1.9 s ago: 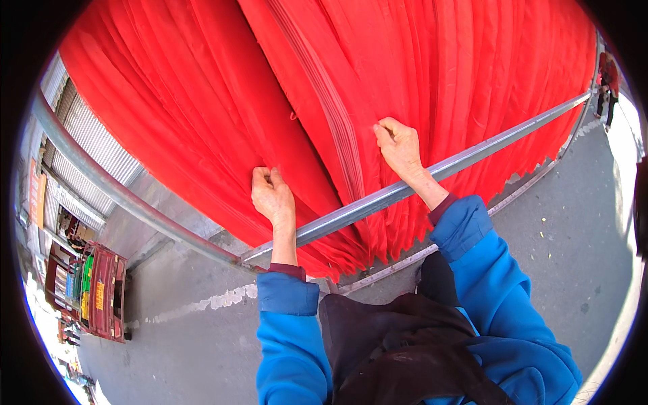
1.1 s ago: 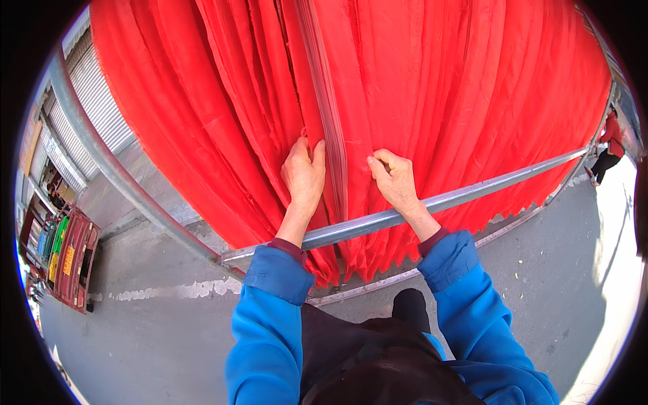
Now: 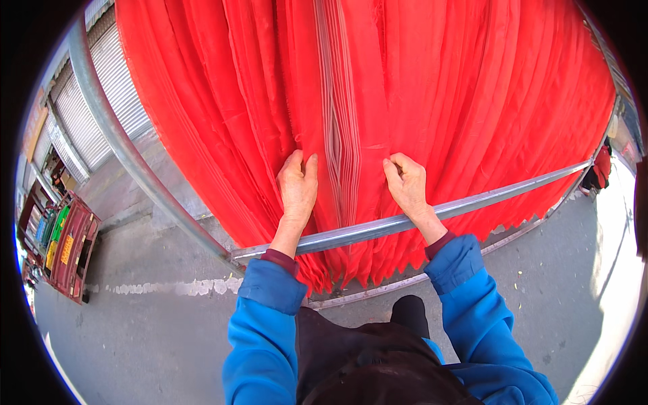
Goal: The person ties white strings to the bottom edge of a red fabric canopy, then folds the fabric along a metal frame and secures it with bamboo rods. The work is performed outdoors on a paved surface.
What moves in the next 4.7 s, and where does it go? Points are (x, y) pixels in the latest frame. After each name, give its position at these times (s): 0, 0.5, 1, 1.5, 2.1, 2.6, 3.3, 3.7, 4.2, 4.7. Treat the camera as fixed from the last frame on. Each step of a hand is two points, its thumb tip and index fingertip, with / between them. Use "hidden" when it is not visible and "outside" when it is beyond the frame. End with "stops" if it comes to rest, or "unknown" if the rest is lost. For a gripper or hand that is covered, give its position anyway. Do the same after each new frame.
red pleated fabric with white strings: (342, 127) (333, 106) (331, 104) (337, 113) (346, 141) (329, 149) (332, 146) (339, 136) (332, 131) (342, 132)
left hand: (312, 153)/(304, 159) (316, 80)/(308, 79) (284, 82)/(282, 87) (310, 120)/(305, 118) (315, 178)/(301, 187) (298, 187)/(289, 194) (326, 190)/(315, 193) (335, 173)/(326, 175) (336, 166)/(325, 170) (301, 169)/(297, 181)
right hand: (385, 161)/(388, 167) (343, 93)/(356, 96) (383, 81)/(398, 98) (367, 115)/(369, 112) (338, 183)/(345, 190) (373, 170)/(384, 178) (364, 180)/(373, 182) (360, 179)/(363, 177) (354, 186)/(352, 183) (384, 165)/(387, 161)

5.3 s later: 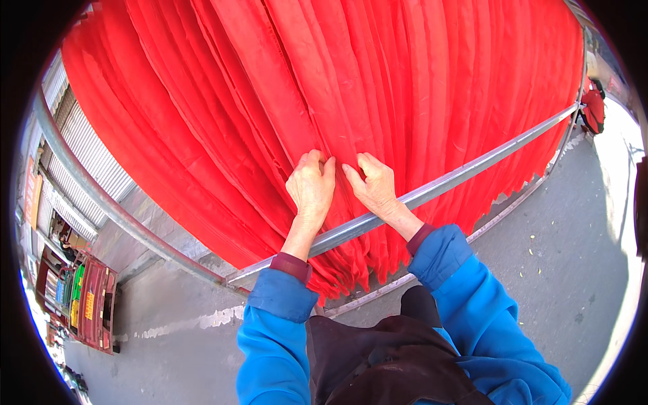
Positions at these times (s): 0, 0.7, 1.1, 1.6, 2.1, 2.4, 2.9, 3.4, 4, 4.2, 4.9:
red pleated fabric with white strings: (319, 127) (316, 129) (309, 105) (312, 108) (314, 104) (306, 95) (309, 100) (320, 123) (331, 153) (334, 159) (344, 179)
left hand: (330, 159)/(320, 163) (312, 172)/(309, 175) (306, 128)/(298, 128) (293, 127)/(290, 132) (291, 129)/(288, 134) (292, 105)/(284, 111) (271, 98)/(266, 111) (316, 148)/(305, 160) (321, 174)/(315, 180) (327, 180)/(322, 185) (320, 181)/(320, 178)
right hand: (344, 168)/(357, 163) (349, 160)/(368, 168) (323, 118)/(336, 115) (336, 121)/(335, 117) (343, 118)/(354, 130) (320, 94)/(326, 92) (332, 72)/(342, 81) (333, 145)/(338, 139) (347, 162)/(357, 162) (343, 175)/(350, 171) (350, 170)/(364, 173)

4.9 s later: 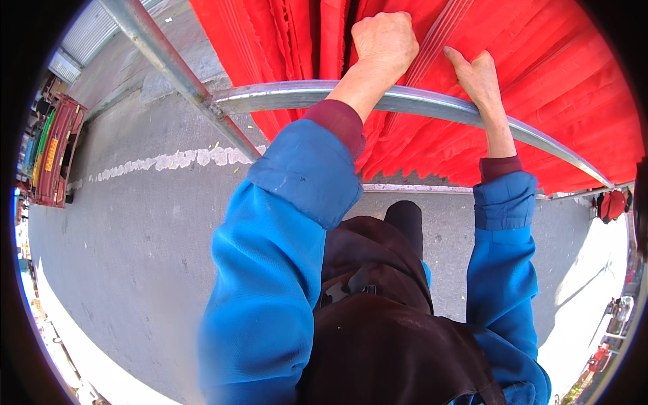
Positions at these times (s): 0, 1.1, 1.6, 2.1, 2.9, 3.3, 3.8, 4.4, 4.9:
red pleated fabric with white strings: (430, 51) (412, 66) (392, 82) (389, 88) (392, 89) (390, 85) (390, 97) (374, 92) (364, 89)
left hand: (403, 35)/(402, 33) (384, 150)/(388, 140) (382, 129)/(376, 125) (376, 129)/(371, 123) (346, 127)/(341, 120) (341, 133)/(340, 128) (362, 141)/(363, 136) (350, 146)/(351, 142) (337, 135)/(334, 139)
right hand: (445, 48)/(454, 61) (450, 132)/(459, 130) (389, 135)/(388, 135) (383, 134)/(387, 140) (408, 141)/(409, 148) (411, 139)/(411, 144) (370, 138)/(365, 152) (370, 137)/(364, 142) (376, 153)/(377, 158)

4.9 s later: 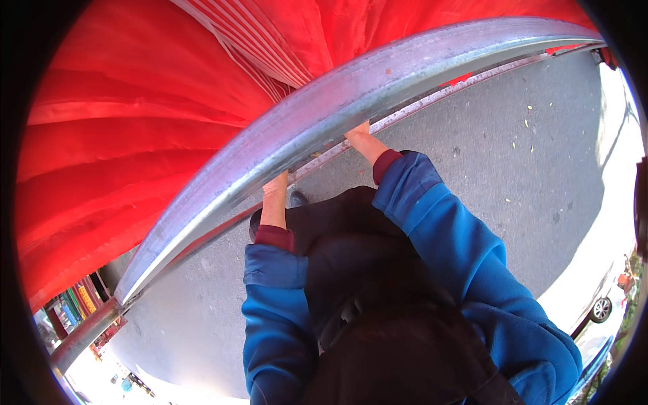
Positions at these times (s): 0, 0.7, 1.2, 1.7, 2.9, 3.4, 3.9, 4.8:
red pleated fabric with white strings: (268, 56) (285, 47) (283, 42) (323, 96) (290, 70) (324, 50) (324, 50) (326, 45)
left hand: (270, 133)/(273, 138) (249, 145)/(249, 142) (235, 160)/(236, 165) (307, 148)/(302, 153) (297, 128)/(286, 125) (312, 119)/(303, 125) (326, 126)/(321, 131) (313, 128)/(323, 135)
right hand: (333, 109)/(339, 112) (386, 84)/(393, 86) (414, 78)/(419, 81) (377, 127)/(382, 128) (334, 114)/(339, 109) (337, 112)/(346, 102) (365, 117)/(371, 114) (369, 90)/(348, 107)

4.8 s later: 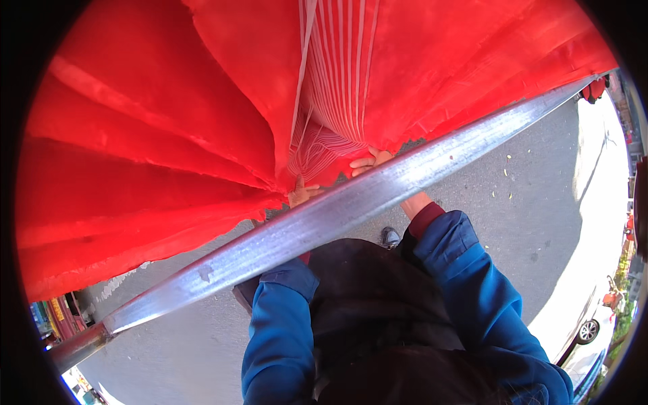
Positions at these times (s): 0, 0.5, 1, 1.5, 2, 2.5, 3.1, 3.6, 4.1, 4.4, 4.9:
red pleated fabric with white strings: (329, 96) (314, 60) (303, 50) (312, 43) (306, 41) (313, 45) (322, 62) (302, 76) (322, 119) (323, 128) (267, 71)
left hand: (307, 177)/(314, 185) (312, 135)/(304, 126) (302, 128)/(300, 120) (301, 128)/(281, 108) (301, 112)/(268, 94) (294, 125)/(273, 111) (322, 172)/(313, 185) (321, 181)/(313, 164) (326, 168)/(312, 168) (339, 170)/(320, 170) (320, 173)/(315, 181)
right hand: (366, 146)/(345, 161) (357, 135)/(342, 128) (331, 129)/(324, 123) (334, 102)/(332, 89) (347, 86)/(344, 71) (356, 79)/(352, 68) (353, 160)/(352, 168) (367, 193)/(363, 192) (377, 195)/(373, 196) (377, 202)/(373, 203) (384, 203)/(381, 202)

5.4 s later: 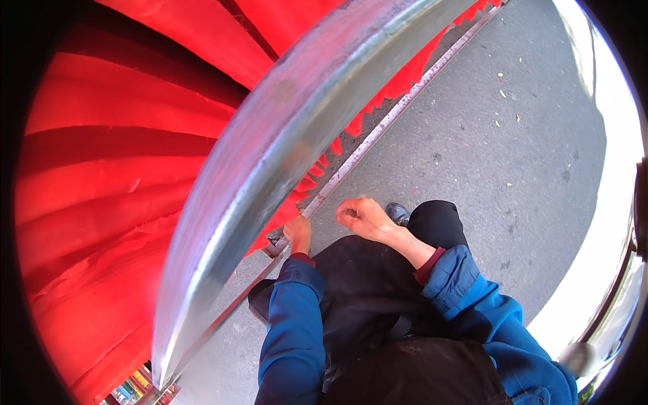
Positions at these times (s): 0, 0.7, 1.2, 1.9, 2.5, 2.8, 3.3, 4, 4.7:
red pleated fabric with white strings: (182, 142) (202, 132) hidden hidden hidden (35, 209) hidden (42, 166) (33, 169)
left hand: (300, 214)/(297, 218) (304, 222)/(299, 215) (132, 263)/(98, 259) (123, 190)/(116, 203) (127, 251)/(128, 258) (116, 274)/(122, 284) (85, 179)/(71, 189) (91, 217)/(96, 219) (59, 233)/(79, 235)
right hand: (341, 219)/(340, 215) (338, 210)/(335, 208) (94, 188)/(86, 142) (103, 180)/(116, 173) (130, 97)/(135, 117) (131, 68)/(134, 87) (115, 176)/(128, 169) (114, 128)/(136, 135) (86, 120)/(106, 117)

